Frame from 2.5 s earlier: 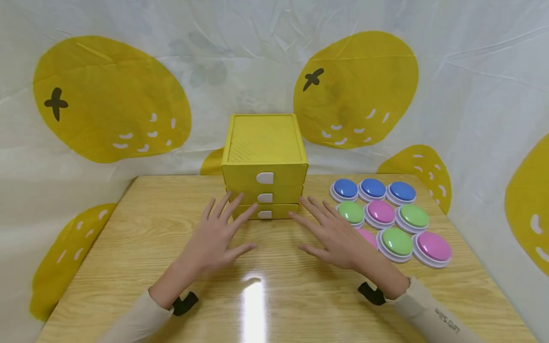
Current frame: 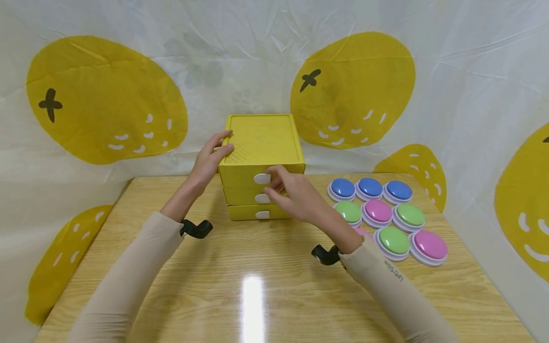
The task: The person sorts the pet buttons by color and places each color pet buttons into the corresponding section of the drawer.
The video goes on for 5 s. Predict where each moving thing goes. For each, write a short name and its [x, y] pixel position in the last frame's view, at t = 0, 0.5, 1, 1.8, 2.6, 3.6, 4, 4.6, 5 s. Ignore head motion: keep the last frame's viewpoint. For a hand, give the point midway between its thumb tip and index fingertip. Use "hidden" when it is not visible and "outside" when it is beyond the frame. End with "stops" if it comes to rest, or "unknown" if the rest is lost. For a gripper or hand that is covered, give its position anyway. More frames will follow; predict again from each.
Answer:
yellow drawer with white pull tab: [262, 176] [262, 177] [262, 176] [262, 183] [262, 189] [262, 196] [263, 200] stops
right hand: [270, 183] [271, 183] [270, 182] [273, 188] [274, 202] [275, 222] [275, 229] [276, 238] [280, 238]

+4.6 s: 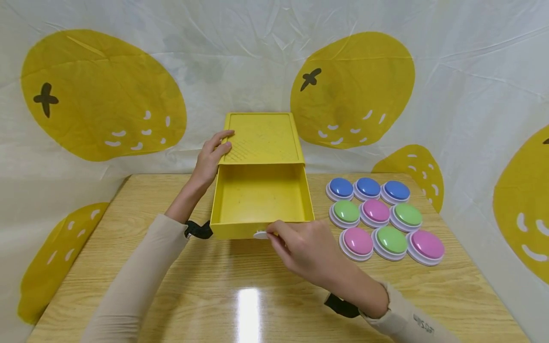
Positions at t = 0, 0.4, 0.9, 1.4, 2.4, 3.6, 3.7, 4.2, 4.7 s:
right hand: [275, 237] [280, 237] [324, 195] [353, 165] [348, 182] [341, 188] [340, 189] [341, 188] [344, 181]

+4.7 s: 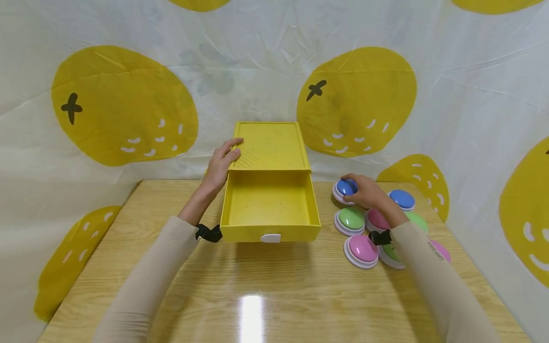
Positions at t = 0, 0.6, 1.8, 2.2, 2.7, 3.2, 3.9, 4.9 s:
blue pet button: [346, 190] [345, 182] [336, 170] [331, 168] [332, 166] [313, 170] [273, 180] [255, 196]
right hand: [348, 189] [346, 181] [337, 170] [330, 168] [332, 166] [311, 174] [271, 184] [253, 198]

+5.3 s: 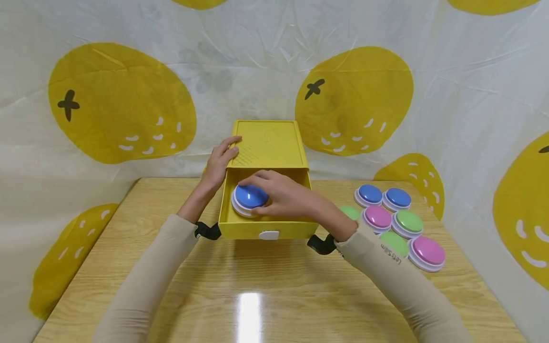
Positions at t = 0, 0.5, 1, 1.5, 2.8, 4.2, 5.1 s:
right hand: [249, 201] [249, 203] [249, 202] [254, 196] [361, 168] [366, 191] [365, 192]

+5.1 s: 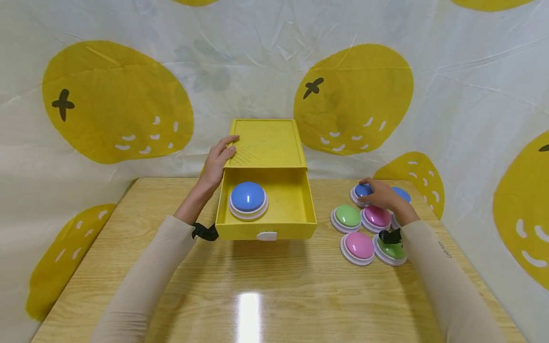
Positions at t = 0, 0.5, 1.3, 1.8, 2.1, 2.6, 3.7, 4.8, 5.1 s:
blue pet button: [364, 194] [363, 194] [365, 190] [362, 184] [356, 182] [346, 179] [327, 175] [284, 188] [286, 192]
right hand: [365, 192] [365, 193] [366, 188] [363, 184] [356, 181] [345, 177] [324, 177] [283, 191] [284, 194]

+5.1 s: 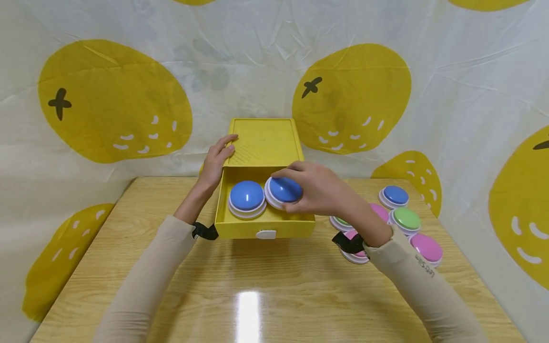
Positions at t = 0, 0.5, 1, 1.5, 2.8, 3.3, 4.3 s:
blue pet button: [285, 191] [283, 194] [282, 189] [280, 187] [280, 180] stops
right hand: [283, 194] [282, 196] [284, 192] [288, 195] [301, 170] [346, 169] [382, 180]

